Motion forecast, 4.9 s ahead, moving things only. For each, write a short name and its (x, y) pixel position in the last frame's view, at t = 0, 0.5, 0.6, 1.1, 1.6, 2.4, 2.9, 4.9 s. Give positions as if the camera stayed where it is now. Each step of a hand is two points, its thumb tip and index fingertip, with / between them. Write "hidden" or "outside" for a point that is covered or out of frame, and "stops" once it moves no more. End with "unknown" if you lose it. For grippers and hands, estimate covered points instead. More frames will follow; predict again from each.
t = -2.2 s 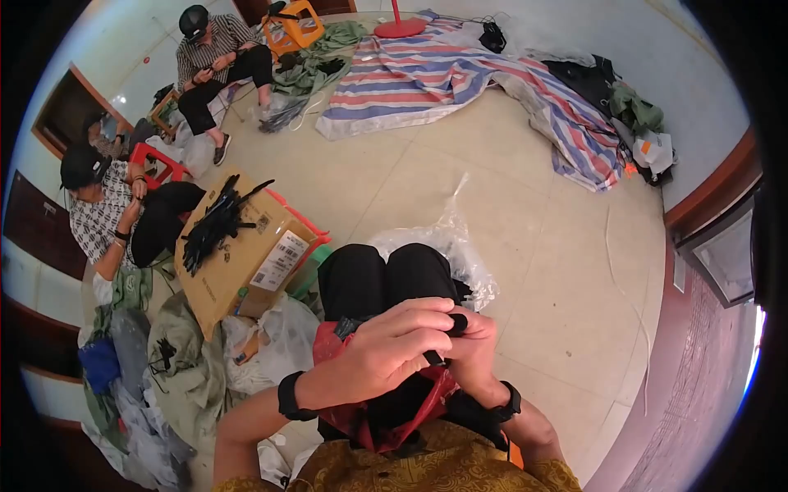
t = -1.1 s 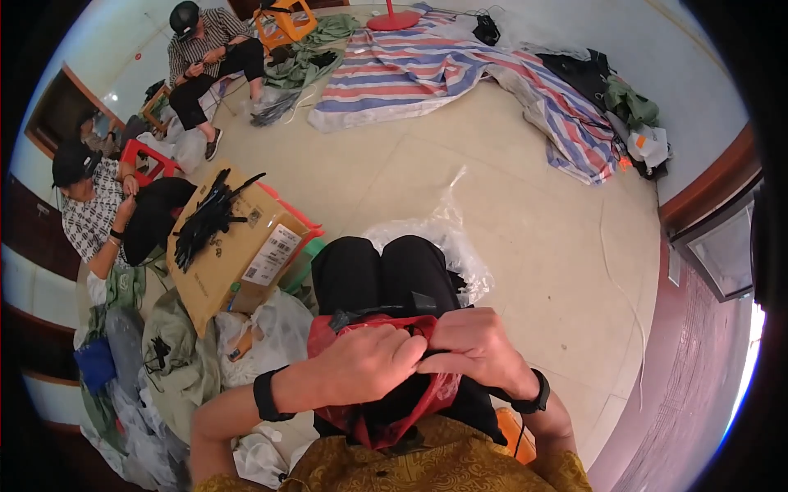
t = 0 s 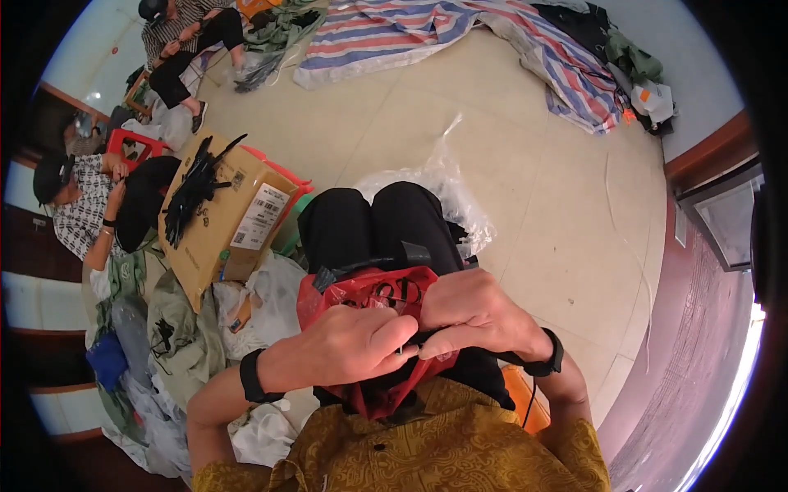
black strap with small metal buckle: (417, 341) (437, 362) (439, 362) (440, 324) (460, 311) (460, 321) (461, 325) (455, 319)
left hand: (409, 349)/(409, 332) (426, 364)/(424, 350) (425, 367)/(427, 351) (423, 336)/(441, 309) (417, 321)/(459, 297) (433, 327)/(457, 313) (433, 331)/(455, 318) (438, 336)/(447, 315)
right hand: (423, 351)/(450, 329) (450, 390)/(475, 352) (452, 392)/(474, 351) (447, 350)/(452, 329) (459, 328)/(457, 312) (459, 333)/(458, 322) (456, 339)/(456, 326) (454, 330)/(454, 319)

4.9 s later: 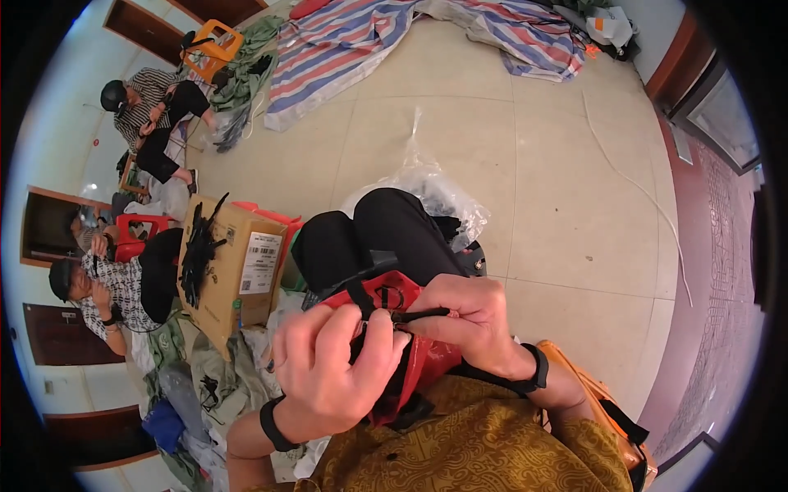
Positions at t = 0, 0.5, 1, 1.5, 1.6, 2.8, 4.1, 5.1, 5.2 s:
black strap with small metal buckle: (409, 316) (408, 317) (416, 310) (418, 309) (419, 310) (423, 304) (416, 281) stops
left hand: (395, 337)/(385, 315) (388, 328)/(389, 315) (400, 321)/(401, 312) (397, 317)/(396, 307) (398, 318)/(397, 309) (402, 308)/(404, 302) (400, 285)/(396, 272) stops
right hand: (416, 328)/(413, 316) (419, 325)/(413, 321) (429, 313)/(421, 319) (434, 308)/(423, 309) (434, 311)/(423, 311) (439, 299)/(428, 300) (432, 273)/(423, 283) stops

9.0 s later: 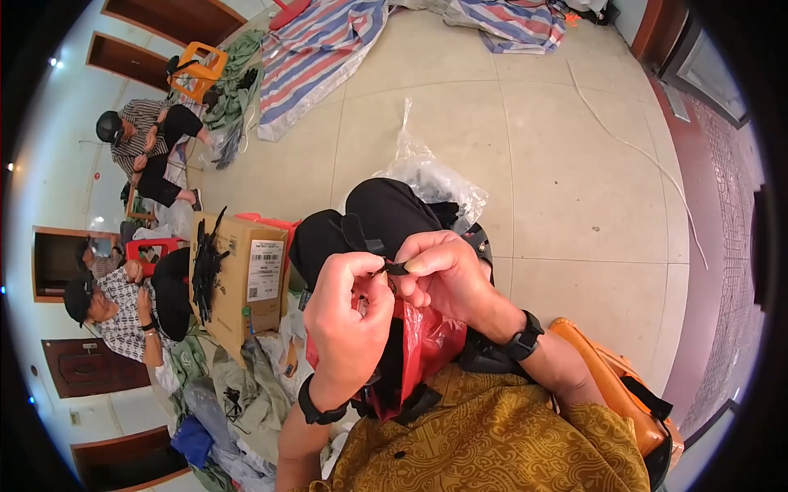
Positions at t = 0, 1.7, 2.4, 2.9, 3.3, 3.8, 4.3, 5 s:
black strap with small metal buckle: (394, 268) (392, 275) (393, 279) (386, 286) (385, 291) (384, 303) (382, 313) (374, 310)
left hand: (377, 278)/(373, 268) (376, 280)/(368, 262) (378, 281)/(368, 263) (373, 287)/(367, 264) (374, 300)/(367, 274) (383, 315)/(373, 280) (375, 319)/(371, 278) (377, 330)/(367, 283)

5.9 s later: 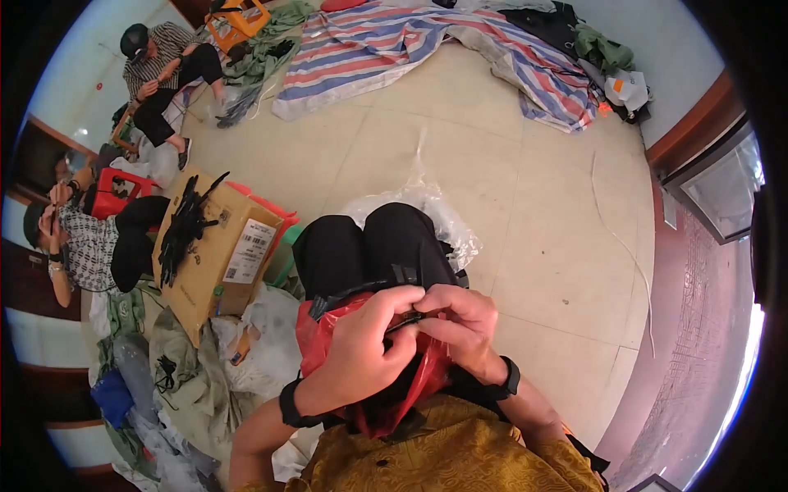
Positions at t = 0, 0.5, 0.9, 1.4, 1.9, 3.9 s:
black strap with small metal buckle: (410, 317) (423, 307) (409, 291) (406, 318) (402, 348) (381, 366)
left hand: (404, 325)/(412, 287) (422, 303)/(432, 281) (409, 297)/(411, 277) (394, 326)/(398, 316) (387, 351)/(395, 344) (387, 345)/(398, 347)
right hand: (420, 319)/(419, 307) (434, 301)/(432, 285) (415, 294)/(411, 284) (416, 327)/(394, 310) (417, 337)/(398, 332) (405, 339)/(400, 333)

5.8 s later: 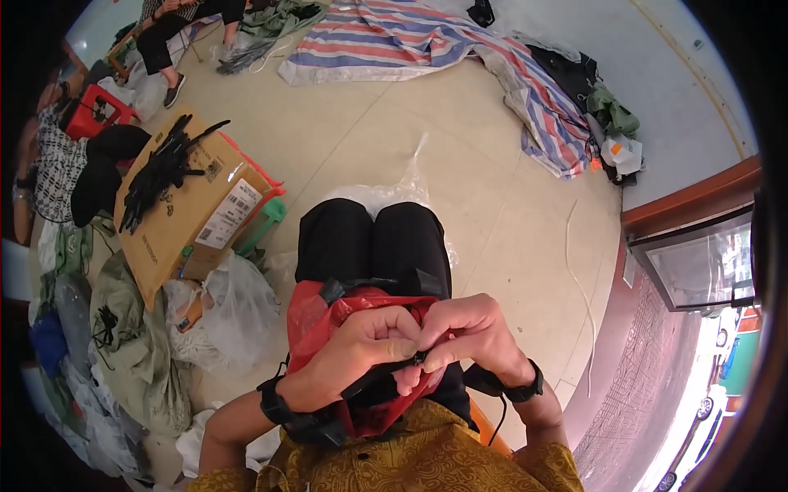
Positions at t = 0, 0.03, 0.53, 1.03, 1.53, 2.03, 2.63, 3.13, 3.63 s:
black strap with small metal buckle: (404, 363) (405, 363) (411, 367) (413, 376) (416, 374) hidden hidden hidden hidden
left hand: (417, 343)/(419, 345) (418, 344)/(420, 346) (416, 354)/(419, 354) (425, 359)/(425, 358) (428, 362)/(427, 353) (412, 366)/(420, 356) (407, 387)/(417, 371) (404, 389)/(414, 388) (393, 406)/(404, 398)
right hand: (427, 357)/(424, 344) (427, 358)/(426, 345) (433, 361)/(436, 348) (435, 373)/(438, 355) (440, 373)/(440, 361) (416, 383)/(410, 369) (416, 391)/(402, 378) (420, 389)/(392, 375) (406, 410)/(395, 402)

